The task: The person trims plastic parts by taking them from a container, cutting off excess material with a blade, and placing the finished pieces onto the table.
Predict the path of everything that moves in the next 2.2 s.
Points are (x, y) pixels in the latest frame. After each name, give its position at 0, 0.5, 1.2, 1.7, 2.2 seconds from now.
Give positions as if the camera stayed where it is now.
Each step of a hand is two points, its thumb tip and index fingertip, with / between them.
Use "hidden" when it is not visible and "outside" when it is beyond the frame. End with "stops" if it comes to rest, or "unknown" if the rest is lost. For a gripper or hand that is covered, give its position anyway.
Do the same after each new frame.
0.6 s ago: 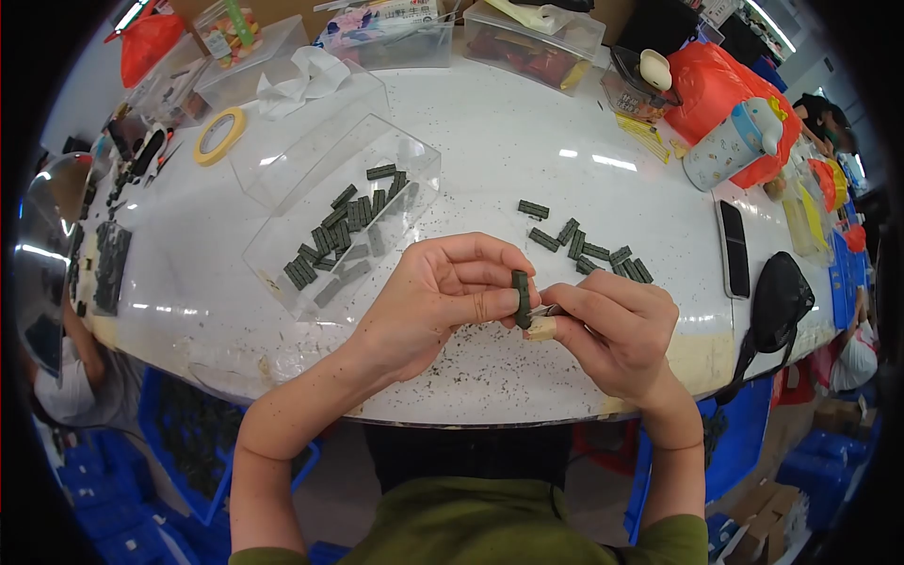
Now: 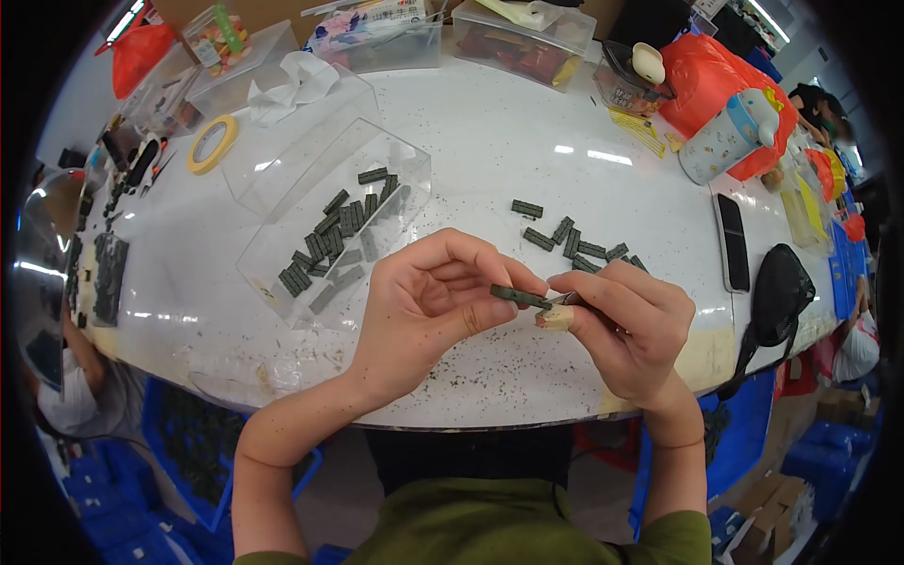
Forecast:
left hand: (514, 321)/(499, 273) (512, 325)/(517, 294) (510, 320)/(514, 295) stops

